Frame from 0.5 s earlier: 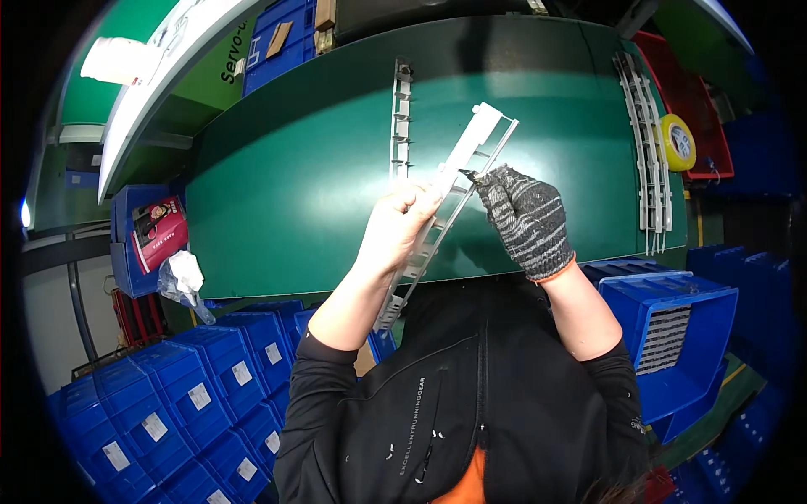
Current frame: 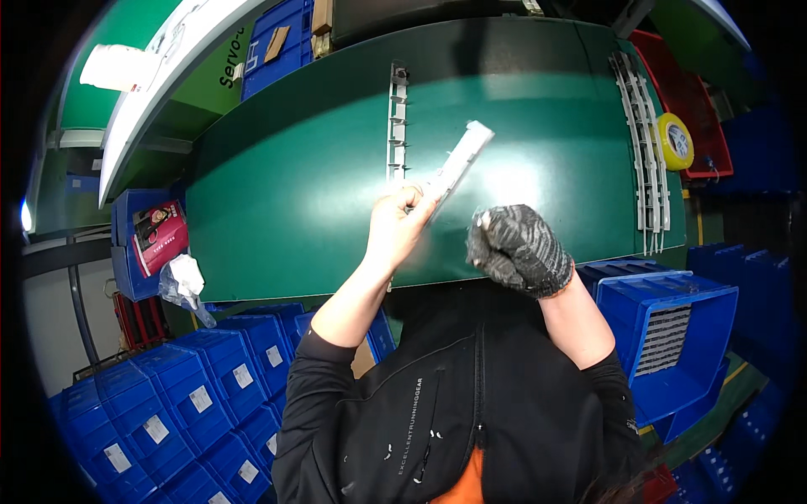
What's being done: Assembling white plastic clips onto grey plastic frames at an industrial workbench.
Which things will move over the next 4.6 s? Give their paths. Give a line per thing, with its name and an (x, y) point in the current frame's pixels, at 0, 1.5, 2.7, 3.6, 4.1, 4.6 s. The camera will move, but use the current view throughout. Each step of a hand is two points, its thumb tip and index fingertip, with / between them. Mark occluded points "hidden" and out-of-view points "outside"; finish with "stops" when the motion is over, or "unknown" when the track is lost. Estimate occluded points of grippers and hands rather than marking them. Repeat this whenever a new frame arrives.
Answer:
grey ribbed plastic frame: (432, 199) (478, 139) (491, 163) (497, 155) stops
grey ribbed plastic frame: (396, 155) (396, 155) (386, 158) (427, 170) (450, 168) (438, 163)
small trimming knife: hidden (458, 205) hidden (451, 169) (458, 175) (444, 178)
left hand: (436, 200)/(422, 217) (428, 210)/(433, 233) (392, 191)/(373, 176) (413, 230)/(418, 218) (421, 261)/(436, 244) (419, 264)/(433, 252)
right hand: (480, 208)/(475, 231) (474, 216)/(468, 211) (485, 217)/(486, 211) (465, 186)/(453, 176) (458, 192)/(444, 178) (445, 185)/(438, 178)

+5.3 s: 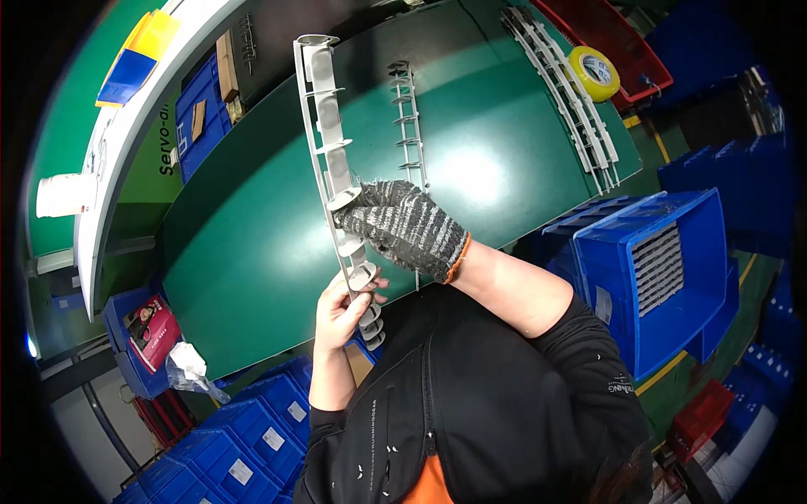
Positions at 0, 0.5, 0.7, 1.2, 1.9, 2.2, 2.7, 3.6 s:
grey ribbed plastic frame: (412, 157) (412, 157) (412, 157) (418, 166) (408, 131) (401, 177) (401, 193) (406, 166)
grey ribbed plastic frame: (340, 192) (346, 190) (346, 191) (350, 208) (311, 186) (356, 204) (376, 206) (400, 171)
small trimming knife: (340, 214) (349, 210) (349, 210) (384, 202) (419, 195) (429, 194) (436, 211) hidden
left hand: (367, 295)/(374, 282) (371, 294)/(378, 282) (370, 295)/(377, 281) (358, 227)/(348, 219) (349, 251)/(342, 238) (368, 239)/(356, 223) (380, 240)/(379, 222) (419, 220)/(415, 213)
right hand: (343, 222)/(337, 218) (365, 228)/(345, 219) (358, 224)/(347, 215) (425, 223)/(439, 208) (444, 203)/(447, 190) (433, 211)/(431, 202) (430, 234)/(420, 224) (438, 230)/(443, 202)

